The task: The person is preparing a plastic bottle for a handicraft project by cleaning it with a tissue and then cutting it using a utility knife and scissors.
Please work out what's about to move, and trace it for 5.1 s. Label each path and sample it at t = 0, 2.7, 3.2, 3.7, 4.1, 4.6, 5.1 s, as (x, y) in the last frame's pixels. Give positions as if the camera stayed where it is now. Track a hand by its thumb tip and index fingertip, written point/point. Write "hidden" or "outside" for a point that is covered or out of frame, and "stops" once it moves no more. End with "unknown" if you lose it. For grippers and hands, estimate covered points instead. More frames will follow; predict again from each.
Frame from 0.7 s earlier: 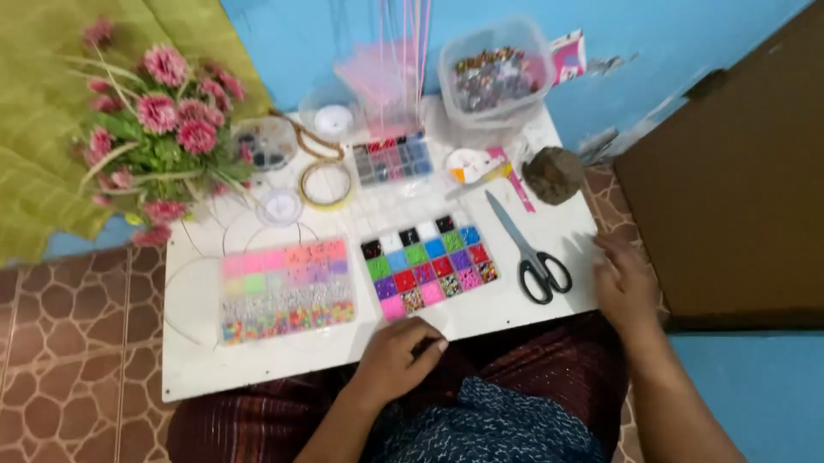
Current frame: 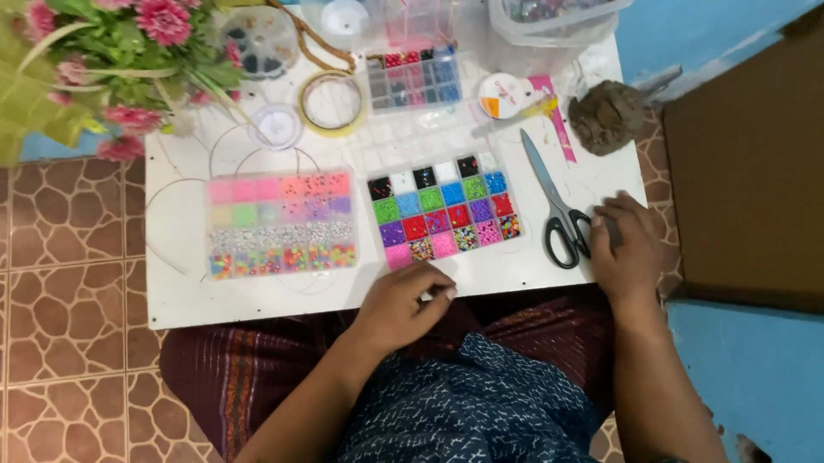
clear plastic bottle with blue cap: hidden (517, 173) (565, 161) (803, 148) (542, 185) (493, 179) (492, 186)
right hand: (598, 218)/(599, 210) (535, 160)/(535, 159) (597, 146)/(593, 150) outside (658, 236)/(659, 235) (625, 253)/(607, 244) (638, 237)/(606, 219)

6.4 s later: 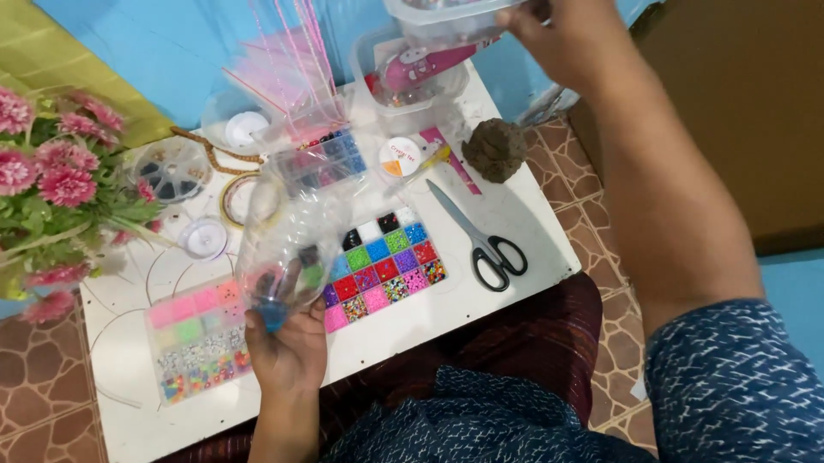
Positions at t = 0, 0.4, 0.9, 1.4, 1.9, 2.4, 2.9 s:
clear plastic bottle with blue cap: (296, 238) (323, 160) (450, 213) (436, 197) (404, 206) (352, 213) (331, 189)
clear tub of mixed beads: (453, 15) (505, 16) (507, 41) (503, 47) (414, 55) (405, 59) (383, 65)
left hand: (251, 316)/(269, 277) (309, 253)/(284, 209) (413, 256)/(401, 206) (394, 240)/(387, 192) (333, 246)/(324, 212) (268, 264)/(249, 231) (252, 273)/(250, 255)
right hand: (504, 16)/(521, 11) (568, 3)/(576, 3) (564, 44)/(580, 45) (555, 55)/(573, 48) (460, 77)/(467, 60) (451, 81)/(453, 64) (470, 85)/(444, 42)

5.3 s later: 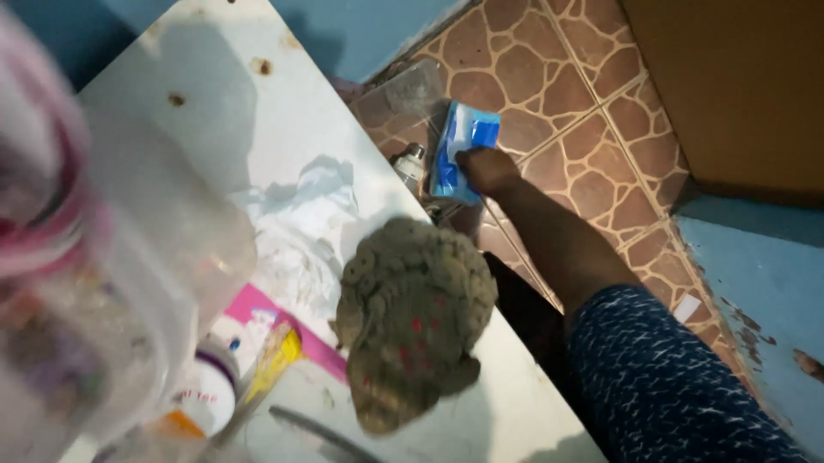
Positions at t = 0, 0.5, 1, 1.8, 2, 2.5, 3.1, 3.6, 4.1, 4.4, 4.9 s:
clear plastic bottle with blue cap: hidden (45, 446) outside outside stops
blue tissue pack: (463, 152) (547, 169) (765, 402) outside outside outside outside outside outside (695, 293) (530, 145)
right hand: (468, 168)/(457, 164) (566, 164)/(559, 153) outside outside outside outside outside outside outside (816, 279)/(760, 237) (504, 184)/(512, 177)

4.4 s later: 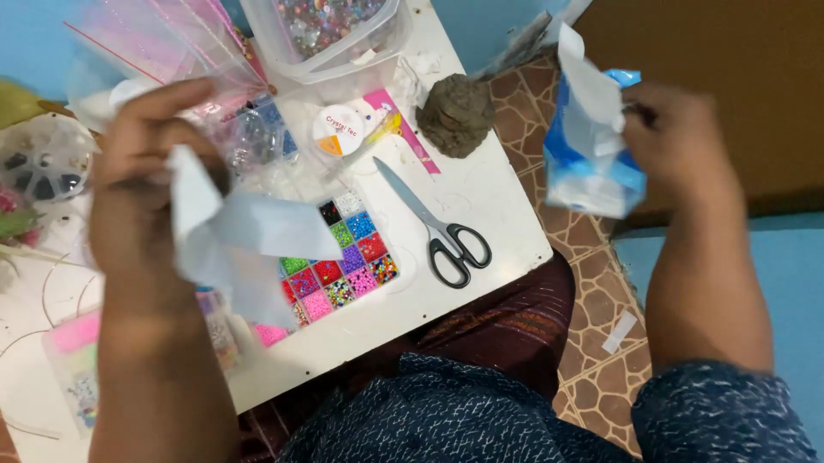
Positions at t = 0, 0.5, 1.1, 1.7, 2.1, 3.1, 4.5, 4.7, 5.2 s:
clear plastic bottle with blue cap: (245, 154) (245, 154) (245, 154) (245, 154) (245, 154) (281, 227) (226, 264) (236, 247) (247, 240)
blue tissue pack: (592, 141) (517, 128) hidden hidden hidden hidden hidden hidden hidden
white tissue sheet: (238, 238) (208, 213) (203, 192) (144, 221) (188, 249) (371, 156) (208, 278) (199, 339) (239, 305)
small crumpled white tissue: (415, 77) (415, 77) (415, 77) (469, 43) (387, 169) (375, 239) stops
left hand: (169, 173)/(203, 87) (138, 207)/(125, 167) (152, 236)/(113, 167) (130, 251)/(30, 190) (166, 280)/(86, 225) (267, 308)/(205, 239) (151, 324)/(176, 222) (160, 302)/(217, 206) (181, 308)/(239, 205)
right hand: (634, 119)/(614, 106) (499, 150)/(504, 152) (445, 64)/(437, 43) (488, 35)/(500, 21) (395, 170)/(380, 135) (394, 185)/(400, 175) (301, 383)/(259, 361) (330, 394)/(233, 318) (307, 389)/(249, 342)

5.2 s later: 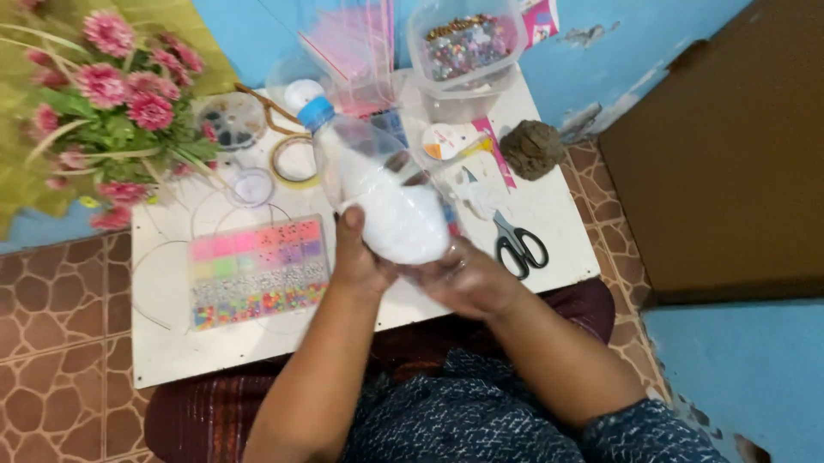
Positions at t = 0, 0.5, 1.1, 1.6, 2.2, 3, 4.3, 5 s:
clear plastic bottle with blue cap: (382, 186) (398, 179) (382, 199) (380, 198) (384, 203) (384, 205) (399, 195) (375, 203)
white tissue sheet: (393, 208) (386, 182) (391, 226) (389, 219) (373, 205) (383, 222) (399, 204) (375, 216)
left hand: (355, 200)/(388, 157) (353, 189)/(341, 160) (353, 197)/(348, 154) (344, 182)/(372, 161) (352, 185)/(350, 170) (343, 198)/(362, 161) (361, 216)/(392, 155) (342, 193)/(334, 160)
right hand: (423, 286)/(389, 240) (408, 255)/(401, 253) (415, 288)/(389, 270) (401, 281)/(380, 246) (393, 293)/(399, 262) (401, 324)/(374, 257) (426, 278)/(399, 252) (412, 312)/(385, 273)

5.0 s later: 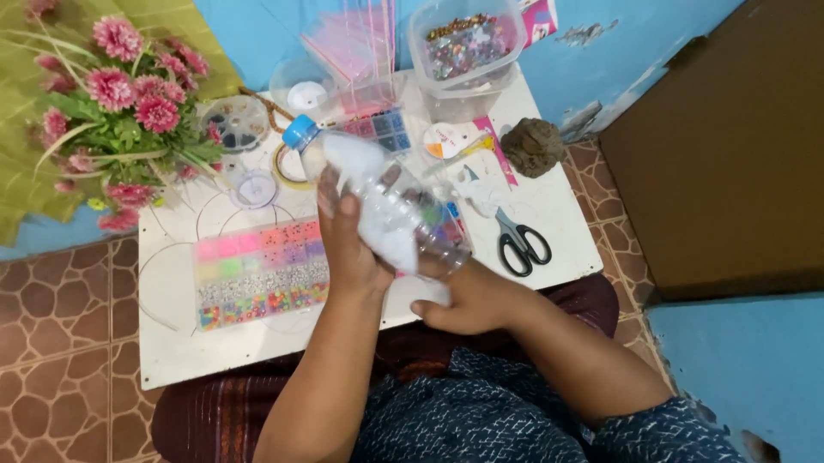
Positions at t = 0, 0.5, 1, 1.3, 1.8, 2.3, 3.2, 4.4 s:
clear plastic bottle with blue cap: (380, 199) (390, 203) (409, 192) (398, 219) (397, 231) (381, 231) (291, 195) (363, 191)
white tissue sheet: (380, 212) (383, 209) (416, 217) (398, 231) (382, 240) (381, 237) (443, 220) (360, 187)
left hand: (347, 189)/(338, 158) (365, 182)/(351, 154) (348, 186)/(371, 156) (354, 199)/(388, 163) (341, 200)/(363, 170) (330, 206)/(354, 161) (209, 147)/(256, 155) (298, 158)/(313, 154)
right hand: (418, 307)/(390, 269) (409, 287)/(409, 265) (430, 291)/(407, 236) (429, 324)/(393, 265) (408, 328)/(398, 286) (427, 271)/(406, 227) (496, 223)/(481, 184) (401, 228)/(364, 198)

